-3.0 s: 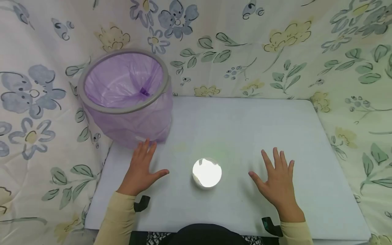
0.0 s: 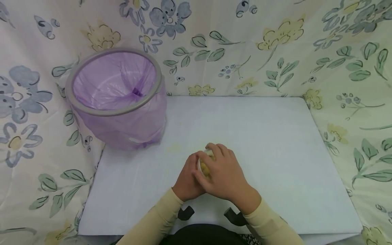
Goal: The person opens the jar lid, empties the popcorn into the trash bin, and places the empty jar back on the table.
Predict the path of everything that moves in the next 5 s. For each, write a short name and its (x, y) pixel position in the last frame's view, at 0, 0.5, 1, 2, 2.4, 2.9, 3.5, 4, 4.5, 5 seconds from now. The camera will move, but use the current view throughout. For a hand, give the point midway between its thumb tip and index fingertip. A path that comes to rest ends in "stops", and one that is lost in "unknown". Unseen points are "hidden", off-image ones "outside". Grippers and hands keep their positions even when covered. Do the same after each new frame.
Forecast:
clear plastic jar: (208, 169) (205, 181) (207, 161) (203, 169) (205, 155) (207, 156) (208, 170) (209, 184) (207, 171) (204, 169)
clear round jar lid: (210, 164) (206, 177) (210, 154) (205, 165) (208, 148) (210, 149) (210, 166) (212, 174) (215, 168) (231, 166)
yellow popcorn: (206, 168) (205, 183) (208, 160) (204, 170) (205, 154) (207, 155) (208, 171) (209, 182) (206, 171) (204, 170)
left hand: (209, 169) (213, 177) (207, 159) (207, 167) (203, 154) (207, 156) (212, 169) (214, 181) (210, 170) (205, 169)
right hand: (195, 164) (192, 186) (196, 153) (191, 168) (196, 145) (199, 144) (198, 169) (200, 178) (205, 171) (220, 164)

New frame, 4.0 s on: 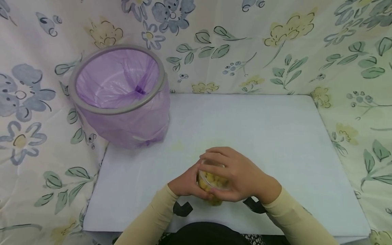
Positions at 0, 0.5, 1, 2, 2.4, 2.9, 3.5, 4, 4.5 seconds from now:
clear plastic jar: (212, 185) (209, 172) (206, 169) (205, 168) (204, 168) (202, 169) (197, 170) (195, 168) (194, 167)
clear round jar lid: (214, 175) (218, 169) (235, 167) (255, 167) (254, 168) hidden hidden hidden hidden
yellow popcorn: (212, 182) (208, 172) (206, 170) (205, 169) (203, 169) (201, 170) (197, 171) (194, 170) (193, 168)
left hand: (217, 181) (213, 170) (207, 169) (205, 170) (203, 169) (201, 170) (196, 172) (194, 171) (192, 169)
right hand: (202, 179) (207, 172) (223, 165) (247, 163) (247, 166) (242, 158) (202, 119) (162, 101) (156, 106)

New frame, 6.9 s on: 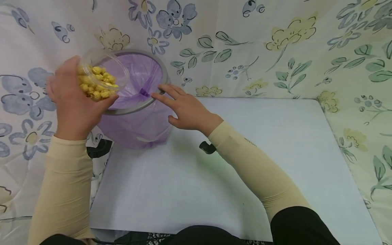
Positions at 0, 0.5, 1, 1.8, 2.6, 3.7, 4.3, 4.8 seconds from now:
clear plastic jar: (102, 77) (101, 81) (101, 79) (111, 80) (115, 80) (117, 80) (117, 82) (111, 77)
yellow popcorn: (98, 82) (103, 82) (108, 83) (114, 83) (113, 81) (139, 101) stops
left hand: (98, 76) (97, 73) (103, 73) (110, 74) (115, 76) (117, 74) (114, 78) (111, 78)

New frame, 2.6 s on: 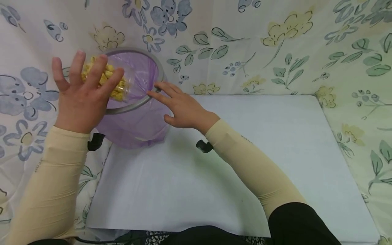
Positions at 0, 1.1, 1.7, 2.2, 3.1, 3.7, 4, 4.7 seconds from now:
clear plastic jar: (108, 79) (111, 78) (112, 80) (105, 75) (109, 84) (159, 134) (177, 155) (192, 175)
yellow popcorn: (107, 80) (135, 99) stops
left hand: (109, 74) (110, 72) (108, 77) (105, 76) (109, 85) (157, 137) (175, 157) (190, 178)
right hand: (155, 104) (155, 104) (155, 103) (154, 104) (158, 101) (155, 103) (159, 97) (157, 100)

